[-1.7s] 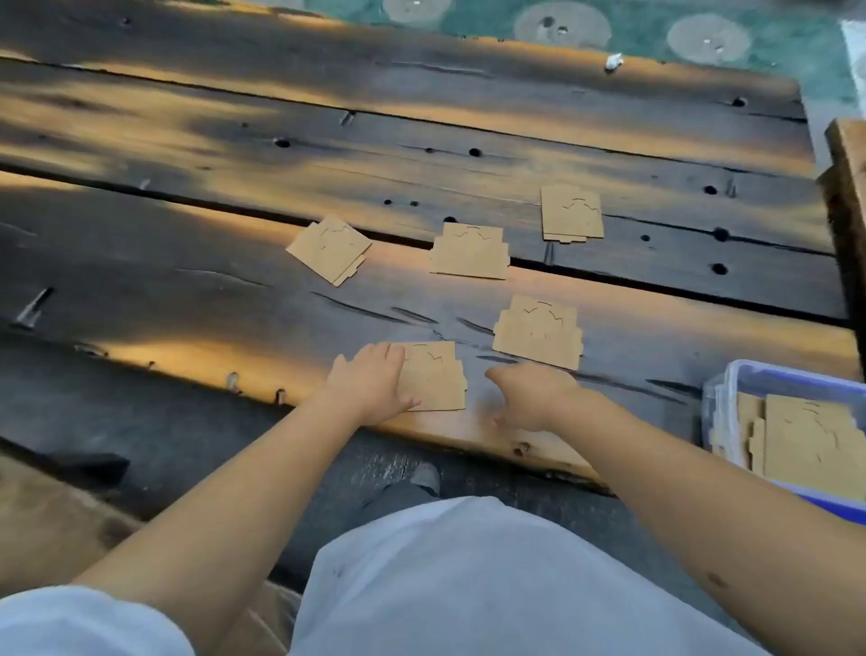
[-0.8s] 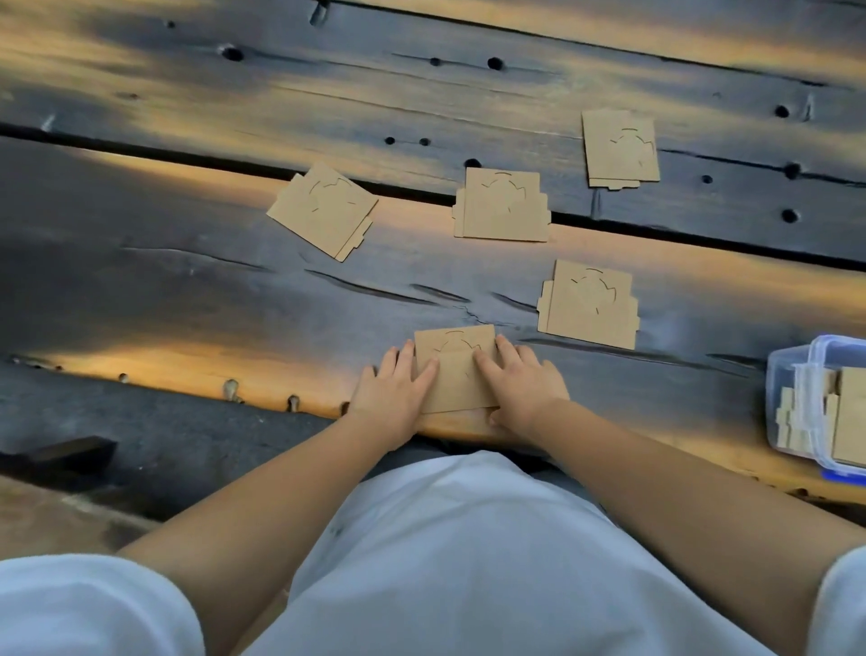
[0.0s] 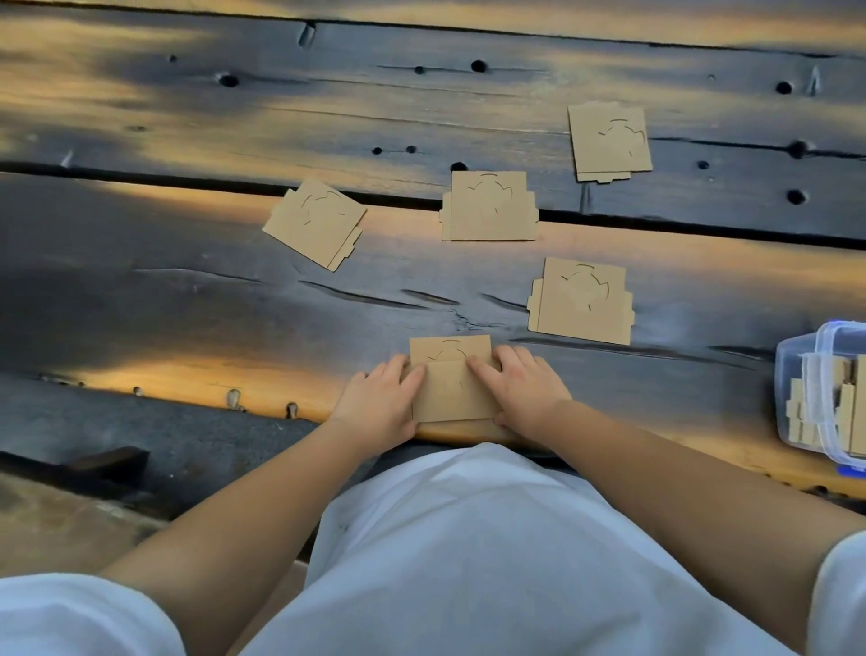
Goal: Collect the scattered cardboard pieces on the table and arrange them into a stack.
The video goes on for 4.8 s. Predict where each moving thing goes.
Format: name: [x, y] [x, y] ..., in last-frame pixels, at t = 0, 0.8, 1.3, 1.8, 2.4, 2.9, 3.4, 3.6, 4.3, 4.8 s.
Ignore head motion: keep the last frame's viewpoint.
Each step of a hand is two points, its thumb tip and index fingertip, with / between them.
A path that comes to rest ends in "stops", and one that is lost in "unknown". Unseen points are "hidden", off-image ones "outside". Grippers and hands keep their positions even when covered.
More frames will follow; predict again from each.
brown cardboard piece: [452, 379] [571, 329] [590, 298] [587, 296] [579, 309] [521, 242] [491, 208] [490, 208] [464, 231] [384, 240]
left hand: [411, 421]/[417, 370] [517, 358]/[531, 311] [545, 319]/[563, 275] [552, 323]/[565, 275] [535, 326]/[555, 286] [484, 249]/[473, 217] [461, 211]/[444, 199] [461, 209]/[442, 190] [427, 236]/[423, 206] [346, 241]/[330, 213]
right hand: [499, 411]/[472, 355] [602, 377]/[599, 306] [625, 338]/[621, 277] [616, 340]/[619, 280] [592, 322]/[611, 299] [542, 251]/[558, 226] [514, 212]/[537, 194] [513, 211]/[537, 195] [484, 236]/[501, 216] [404, 246]/[422, 222]

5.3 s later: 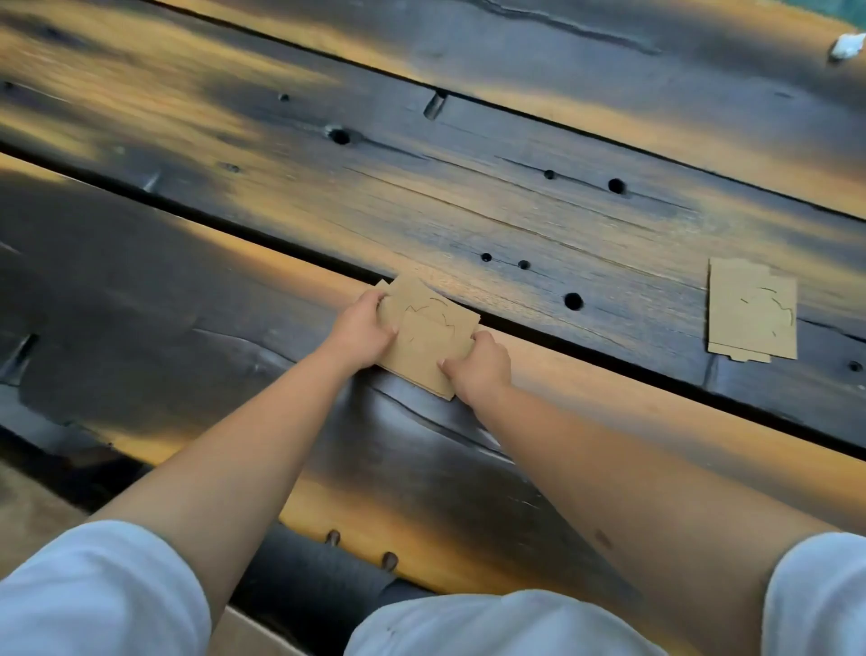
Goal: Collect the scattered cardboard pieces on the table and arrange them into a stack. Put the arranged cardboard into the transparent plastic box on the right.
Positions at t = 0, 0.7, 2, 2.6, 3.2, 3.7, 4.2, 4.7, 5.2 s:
brown cardboard piece: [426, 337] [441, 367] [770, 342] [750, 315] [719, 347] [709, 458] [665, 534] [670, 538] [690, 538]
left hand: [396, 327]/[384, 295] [419, 370]/[398, 349] [756, 310]/[750, 265] [737, 287]/[750, 255] [701, 346]/[693, 306] [676, 466]/[679, 418] [636, 533]/[621, 516] [633, 536]/[610, 511] [645, 526]/[615, 517]
right hand: [440, 356]/[469, 337] [470, 382]/[489, 355] [768, 367]/[782, 369] [746, 336]/[761, 349] [728, 367]/[769, 366] [721, 483]/[760, 476] [688, 554]/[707, 543] [694, 563]/[729, 521] [731, 560]/[744, 564]

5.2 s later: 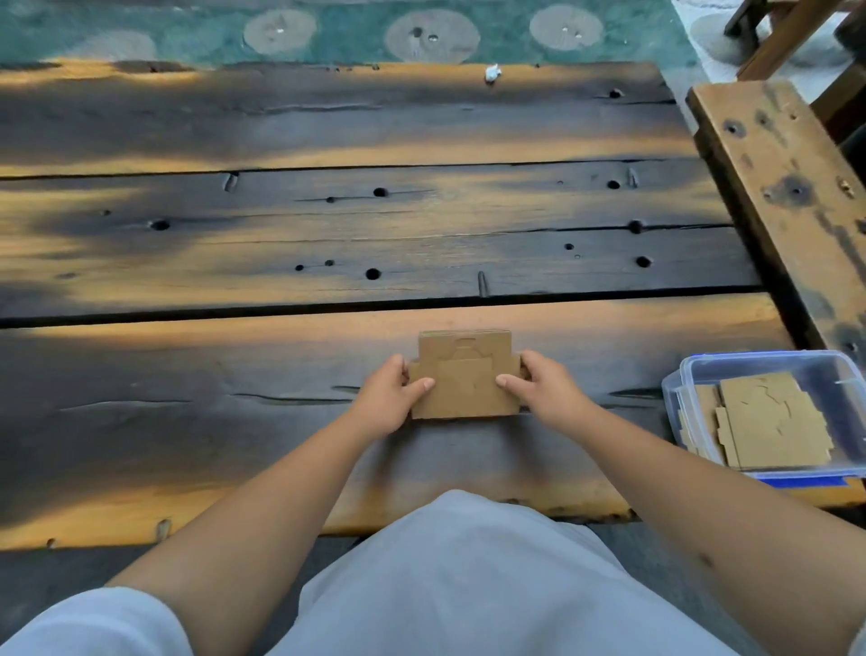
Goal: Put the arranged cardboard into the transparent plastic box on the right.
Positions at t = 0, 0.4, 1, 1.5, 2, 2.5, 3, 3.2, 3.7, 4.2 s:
brown cardboard piece: [464, 376] [445, 360] [430, 368] [473, 385] [621, 397] [754, 407] [752, 417] [743, 418] [738, 420] [760, 416]
left hand: [430, 380]/[409, 384] [412, 371]/[400, 355] [403, 383]/[380, 363] [451, 398]/[429, 377] [618, 410]/[584, 377] [758, 417]/[717, 383] [765, 427]/[722, 404] [761, 432]/[706, 403] [755, 432]/[697, 392] [779, 420]/[745, 361]
right hand: [497, 379]/[508, 379] [482, 365]/[476, 357] [449, 384]/[460, 364] [495, 400]/[511, 383] [664, 410]/[672, 393] [807, 419]/[810, 406] [798, 424]/[806, 415] [790, 427]/[804, 419] [791, 424]/[806, 398] [796, 419]/[811, 381]

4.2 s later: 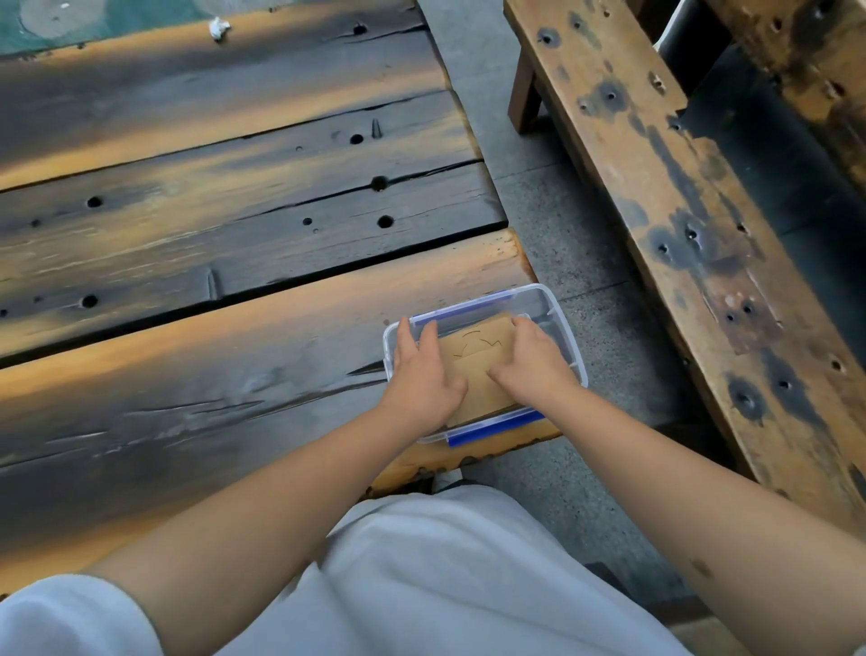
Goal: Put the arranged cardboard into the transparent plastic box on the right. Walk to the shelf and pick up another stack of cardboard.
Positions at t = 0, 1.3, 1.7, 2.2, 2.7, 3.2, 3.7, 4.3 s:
left hand: [463, 373]/[432, 319] [258, 439]/[231, 320] [261, 457]/[243, 330] [463, 569]/[488, 419] outside outside unknown
right hand: [488, 365]/[510, 321] [305, 441]/[374, 328] [295, 457]/[384, 349] [474, 563]/[595, 487] outside outside outside unknown

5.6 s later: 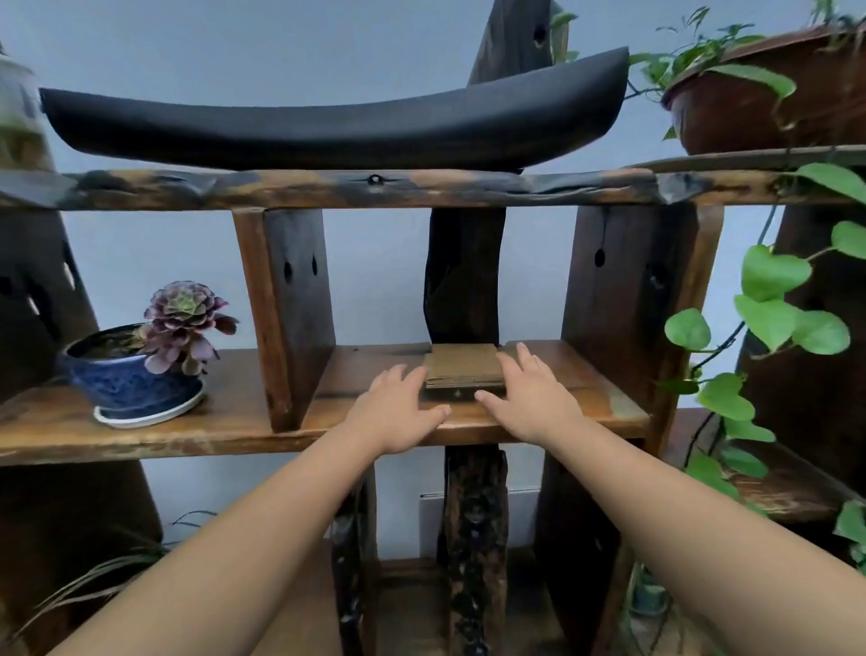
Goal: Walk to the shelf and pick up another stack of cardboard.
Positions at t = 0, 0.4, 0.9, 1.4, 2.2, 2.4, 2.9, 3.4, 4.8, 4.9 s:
stack of brown cardboard: [464, 367] [466, 363] [464, 366] [466, 346] [465, 348] [464, 352] [470, 385] [477, 451] outside outside
left hand: [448, 405]/[423, 364] [456, 363]/[430, 351] [447, 364]/[430, 344] [442, 362]/[426, 320] [442, 352]/[429, 340] [442, 355]/[429, 348] [439, 386]/[423, 375] [452, 470]/[427, 438] outside outside
right hand: [478, 389]/[499, 350] [483, 362]/[506, 353] [486, 356]/[503, 351] [483, 353]/[504, 319] [478, 352]/[499, 333] [478, 356]/[500, 337] [496, 393]/[507, 371] [510, 464]/[522, 432] outside outside

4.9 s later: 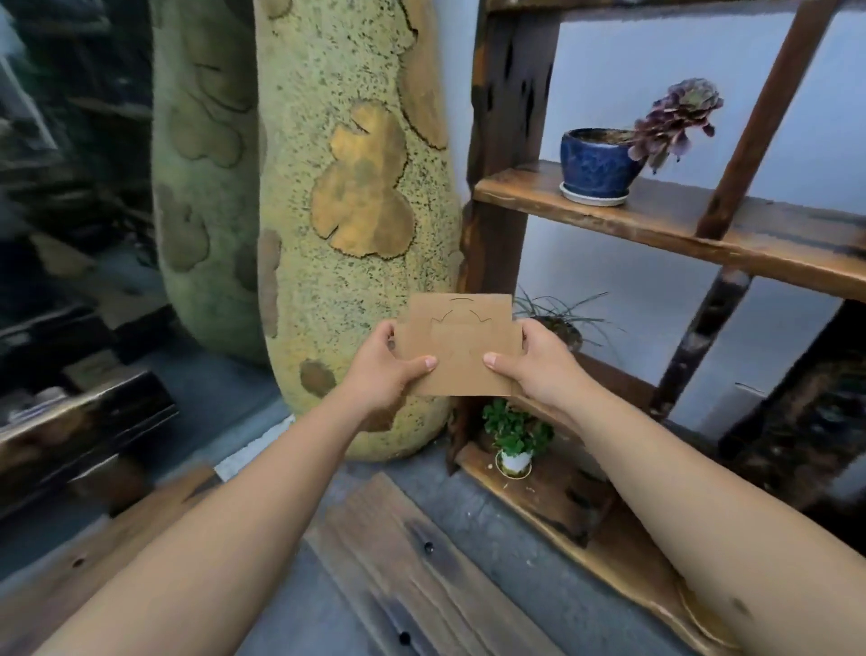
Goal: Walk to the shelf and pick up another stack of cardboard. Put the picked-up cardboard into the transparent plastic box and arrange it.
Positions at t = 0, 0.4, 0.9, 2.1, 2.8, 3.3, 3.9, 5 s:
stack of brown cardboard: [459, 345] [221, 396] [53, 475] hidden outside outside outside outside
left hand: [436, 358]/[417, 333] [195, 417]/[163, 408] [19, 506]/outside unknown
right hand: [482, 354]/[496, 333] [251, 400]/[263, 371] [93, 467]/[107, 436] unknown

